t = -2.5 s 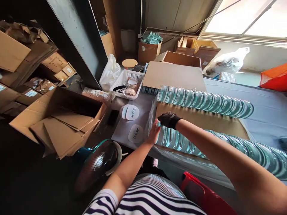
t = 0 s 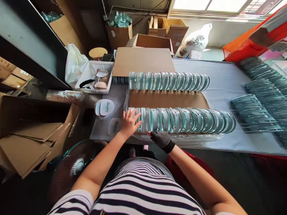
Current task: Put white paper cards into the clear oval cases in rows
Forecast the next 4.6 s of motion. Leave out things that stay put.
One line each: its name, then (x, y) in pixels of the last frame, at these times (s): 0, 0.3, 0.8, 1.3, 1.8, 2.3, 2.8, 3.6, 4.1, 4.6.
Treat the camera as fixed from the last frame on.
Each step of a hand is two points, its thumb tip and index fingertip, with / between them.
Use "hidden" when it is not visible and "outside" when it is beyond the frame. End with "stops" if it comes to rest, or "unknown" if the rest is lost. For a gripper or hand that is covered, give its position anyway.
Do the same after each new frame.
left hand: (141, 121)/(141, 114) (151, 124)/(152, 113) (150, 124)/(152, 114) (150, 123)/(151, 114) (150, 124)/(151, 114) (150, 124)/(151, 114) (155, 124)/(156, 112) (162, 126)/(162, 114) (171, 128)/(173, 114) (172, 128)/(174, 114)
right hand: (151, 132)/(149, 130) (155, 109)/(155, 109) (152, 113)/(151, 109) (155, 117)/(155, 116) (152, 110)/(152, 110) (156, 121)/(157, 122) (166, 122)/(165, 120) (164, 131)/(164, 131) (179, 117)/(177, 115) (174, 111)/(173, 113)

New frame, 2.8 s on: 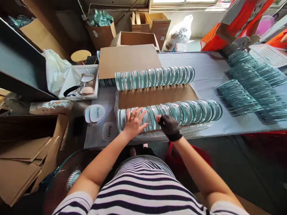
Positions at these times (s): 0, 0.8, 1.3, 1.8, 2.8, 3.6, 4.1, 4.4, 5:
left hand: (146, 123)/(146, 111) (153, 124)/(152, 111) (162, 124)/(162, 110) (164, 123)/(163, 110) (171, 122)/(169, 109) (173, 124)/(171, 109) (183, 120)/(182, 106) stops
right hand: (157, 119)/(157, 117) (157, 128)/(157, 128) (168, 112)/(167, 110) (163, 107)/(163, 109) (180, 118)/(177, 116) (176, 128)/(174, 128) (189, 109)/(188, 109) (184, 107)/(182, 107) (180, 131)/(177, 130)

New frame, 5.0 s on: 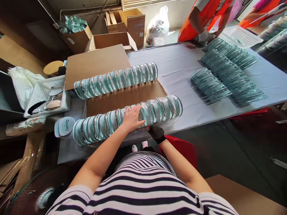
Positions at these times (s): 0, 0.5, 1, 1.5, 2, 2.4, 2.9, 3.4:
left hand: (143, 120)/(141, 107) (155, 117)/(151, 104) (155, 117)/(151, 104) (163, 116)/(160, 102) (164, 115)/(161, 102) (164, 115)/(162, 103) (174, 112)/(171, 99) (174, 112)/(170, 100)
right hand: (148, 130)/(148, 129) (152, 103)/(154, 102) (158, 123)/(159, 123) (165, 101)/(166, 100) (159, 101)/(159, 99) (166, 124)/(165, 123) (175, 99)/(175, 99) (173, 100)/(171, 100)

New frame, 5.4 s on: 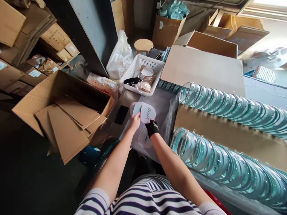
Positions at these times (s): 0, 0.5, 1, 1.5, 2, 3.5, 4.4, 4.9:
stack of white oval paper cards: (147, 113) (146, 135) (143, 135) (149, 149) (179, 175) outside outside outside
left hand: (139, 118)/(141, 112) (142, 129)/(142, 128) (142, 138)/(141, 133) (141, 142)/(144, 139) (166, 163)/(164, 160) outside outside outside
right hand: (150, 119)/(150, 119) (150, 142)/(150, 141) (148, 139)/(145, 135) (155, 143)/(151, 138) (185, 167)/(178, 161) outside outside outside

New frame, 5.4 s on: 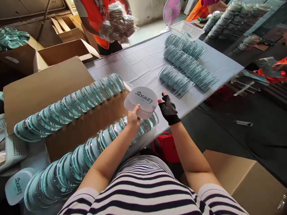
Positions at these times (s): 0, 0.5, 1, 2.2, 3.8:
stack of white oval paper cards: (141, 102) (130, 104) (130, 105) (129, 112) (120, 111)
white oval paper card: hidden (161, 123) (147, 127) hidden hidden
left hand: (139, 105)/(135, 100) (128, 109)/(125, 104) (128, 109)/(124, 104) (128, 114)/(124, 109) (118, 115)/(115, 112)
right hand: (160, 103)/(160, 99) (165, 130)/(164, 128) (150, 132)/(152, 129) (141, 112)/(144, 102) (140, 115)/(139, 112)

